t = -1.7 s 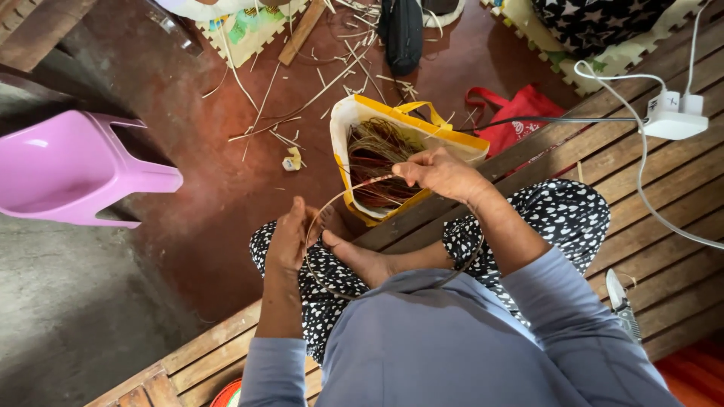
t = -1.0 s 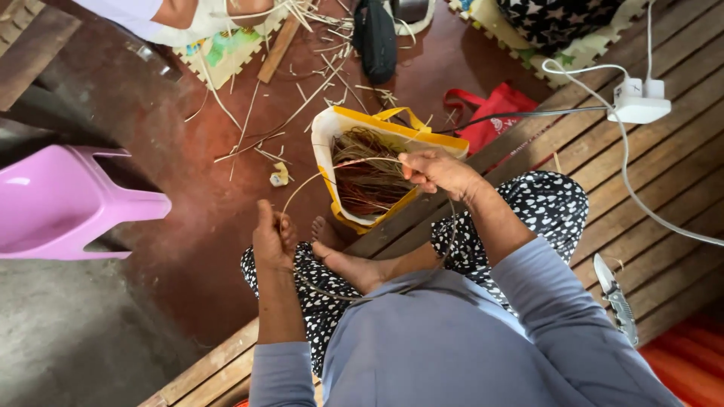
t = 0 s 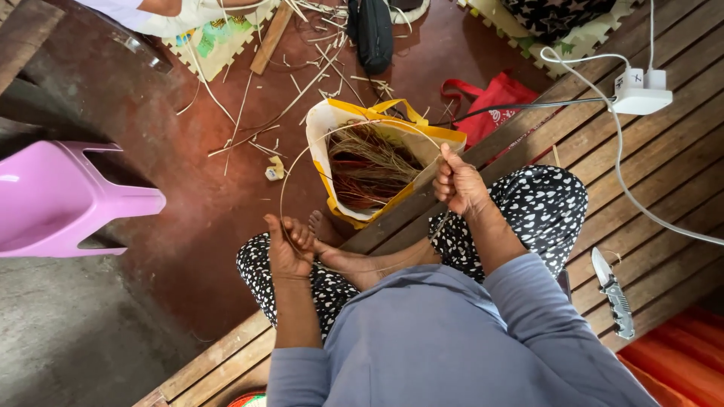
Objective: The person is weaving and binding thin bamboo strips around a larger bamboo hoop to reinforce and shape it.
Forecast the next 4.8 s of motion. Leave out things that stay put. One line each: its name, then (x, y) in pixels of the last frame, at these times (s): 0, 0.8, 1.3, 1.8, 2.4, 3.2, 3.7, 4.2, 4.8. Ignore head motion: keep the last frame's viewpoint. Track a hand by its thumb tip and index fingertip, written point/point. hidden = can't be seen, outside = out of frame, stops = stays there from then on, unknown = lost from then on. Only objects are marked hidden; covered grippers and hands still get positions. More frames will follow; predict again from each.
thin bamboo hoop: (362, 123) (361, 134) (358, 138) (359, 141) (364, 101) (359, 98) (368, 117) (377, 117) (378, 116)
left hand: (262, 219)/(287, 227) (264, 220)/(285, 238) (265, 221)/(286, 240) (261, 217)/(280, 240) (263, 197)/(281, 202) (260, 207)/(279, 226) (278, 206)/(296, 222) (285, 210)/(301, 235) (282, 204)/(296, 228)
right hand: (443, 140)/(451, 172) (424, 139)/(440, 166) (419, 144)/(440, 172) (411, 138)/(426, 163) (442, 155)/(435, 162) (457, 163)/(431, 170) (450, 152)/(445, 173) (461, 148)/(454, 169) (456, 149)/(452, 170)

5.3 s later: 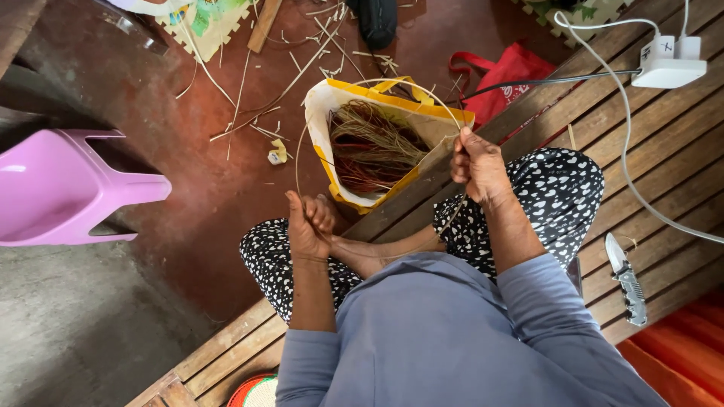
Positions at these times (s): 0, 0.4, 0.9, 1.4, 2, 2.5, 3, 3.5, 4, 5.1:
thin bamboo hoop: (379, 79) (380, 82) (377, 98) (363, 76) (370, 148) (382, 203) (386, 204) (380, 210) (373, 203) (369, 192)
thin red binding strip: hidden hidden hidden hidden (352, 153) (369, 202) (350, 212) (353, 215) (331, 213) (329, 209)
left hand: (282, 195)/(307, 217) (284, 199)/(306, 217) (287, 167)/(298, 203) (256, 192)/(281, 213) (280, 192)/(285, 176) (371, 211)/(375, 199) (338, 218)/(342, 209) (352, 220)/(355, 212) (324, 220)/(327, 211) (316, 213)/(318, 202)
right hand: (468, 126)/(460, 148) (465, 128)/(458, 152) (458, 130)/(453, 152) (459, 134)/(435, 144) (437, 154)/(431, 169) (404, 213)/(390, 190) (463, 170)/(459, 176) (405, 203)/(397, 202) (392, 156)/(382, 145) (412, 161)/(399, 155)

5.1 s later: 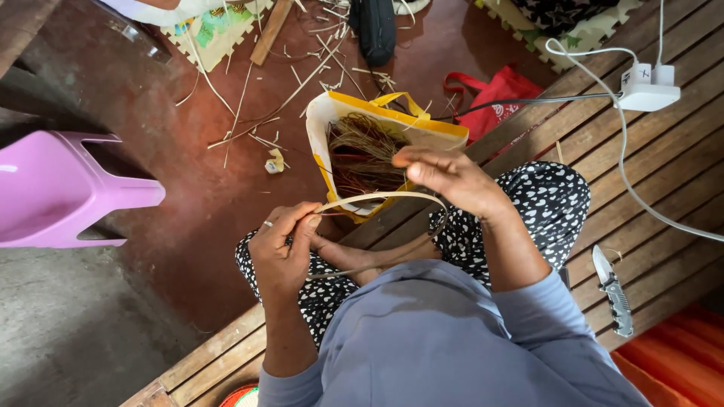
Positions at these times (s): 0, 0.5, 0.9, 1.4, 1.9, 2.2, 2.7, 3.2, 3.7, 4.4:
thin bamboo hoop: (368, 196) (361, 200) (363, 201) (368, 198) (357, 199) (354, 198) (365, 178) (353, 185) (362, 178) (346, 122)
thin red binding strip: (328, 211) (335, 211) (343, 210) (333, 213) (335, 211) (336, 210) (315, 206) (324, 203) (312, 204) (353, 206)
left hand: (315, 214)/(317, 204) (330, 214)/(331, 204) (337, 214)/(339, 203) (312, 215)/(314, 206) (319, 212)/(320, 202) (322, 212)/(323, 202) (292, 213)/(291, 204) (307, 208)/(306, 199) (286, 209)/(287, 202) (345, 214)/(339, 203)
right hand: (409, 166)/(396, 162) (395, 200)/(390, 189) (395, 201)/(384, 181) (438, 145)/(438, 142) (382, 205)/(373, 184) (379, 196)/(376, 190) (447, 146)/(448, 146) (392, 172)/(381, 169) (480, 106)/(468, 113) (446, 157)/(447, 172)

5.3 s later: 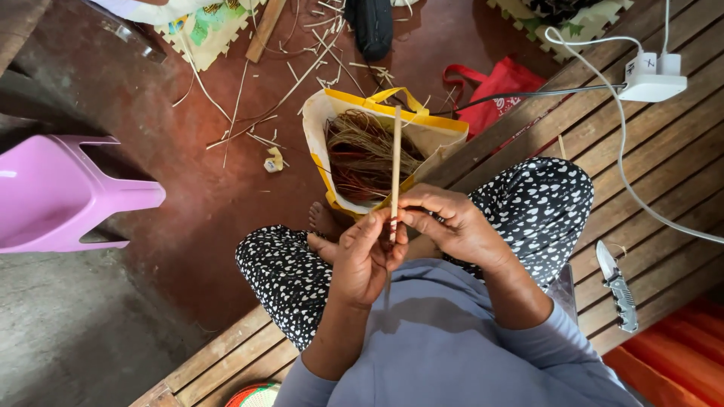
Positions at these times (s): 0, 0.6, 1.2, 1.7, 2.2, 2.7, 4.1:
thin bamboo hoop: (396, 170) (403, 168) (390, 166) (404, 166) (425, 168) (441, 173) (405, 163)
left hand: (373, 214)/(397, 214) (391, 230)/(384, 195) (367, 213)/(389, 209) (375, 223)/(387, 194) (391, 234)/(378, 194) (397, 242)/(395, 232) (386, 231)/(381, 222)
right hand: (405, 219)/(395, 208) (403, 221)/(396, 219) (404, 230)/(392, 227) (409, 226)/(400, 222) (404, 235)/(400, 229) (412, 234)/(407, 233) (397, 230)/(390, 233)

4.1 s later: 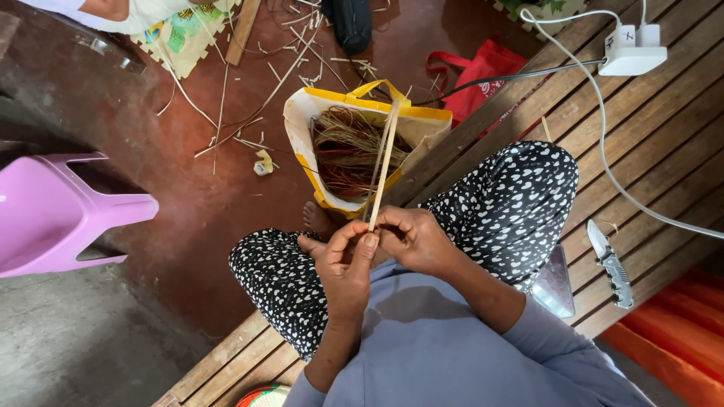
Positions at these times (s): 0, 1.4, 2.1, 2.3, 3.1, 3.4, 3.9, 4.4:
thin bamboo hoop: (385, 164) (334, 102) (432, 163) (408, 162) (384, 132) (395, 143) (416, 164) (348, 30)
thin red binding strip: (376, 230) (366, 182) (375, 219) (355, 219) (355, 205) (359, 216) (374, 212) (339, 205)
left hand: (370, 235)/(365, 225) (312, 214)/(319, 207) (362, 230)/(368, 222) (347, 230)/(350, 222) (355, 218)/(355, 208) (353, 225)/(358, 218) (362, 233)/(365, 223) (278, 226)/(286, 223)
right hand: (381, 233)/(374, 236) (486, 147)/(483, 149) (417, 200)/(403, 193) (480, 127)/(477, 124) (355, 214)/(353, 207) (432, 167)/(427, 172) (415, 188)/(400, 179) (545, 108)/(528, 129)

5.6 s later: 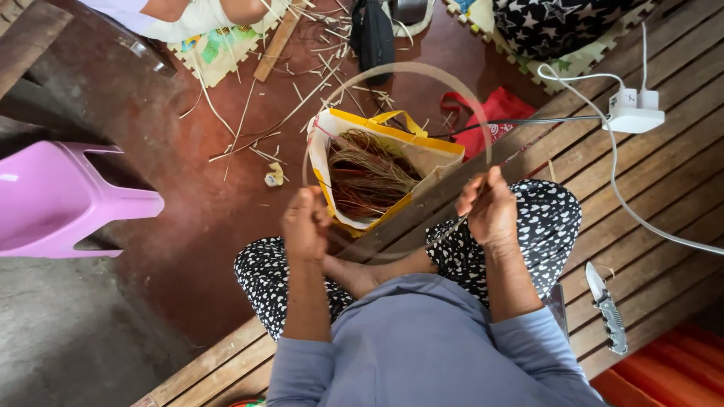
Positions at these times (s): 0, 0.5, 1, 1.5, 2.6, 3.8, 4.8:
thin bamboo hoop: (396, 68) (385, 146) (383, 134) (387, 152) (392, 214) (369, 172) (374, 147)
thin red binding strip: (322, 130) (381, 174) (384, 167) (377, 180) (362, 262) hidden hidden
left hand: (303, 190)/(317, 190) (294, 188)/(307, 190) (292, 184)/(303, 211) (303, 185)/(306, 208) (377, 219)/(388, 210) (323, 193)/(320, 174) (281, 190)/(292, 215)
right hand: (500, 167)/(478, 182) (477, 175)/(467, 197) (474, 175)/(464, 198) (466, 182)/(458, 205) (405, 209)/(425, 230) (414, 179)/(433, 203) (444, 160)/(448, 189)

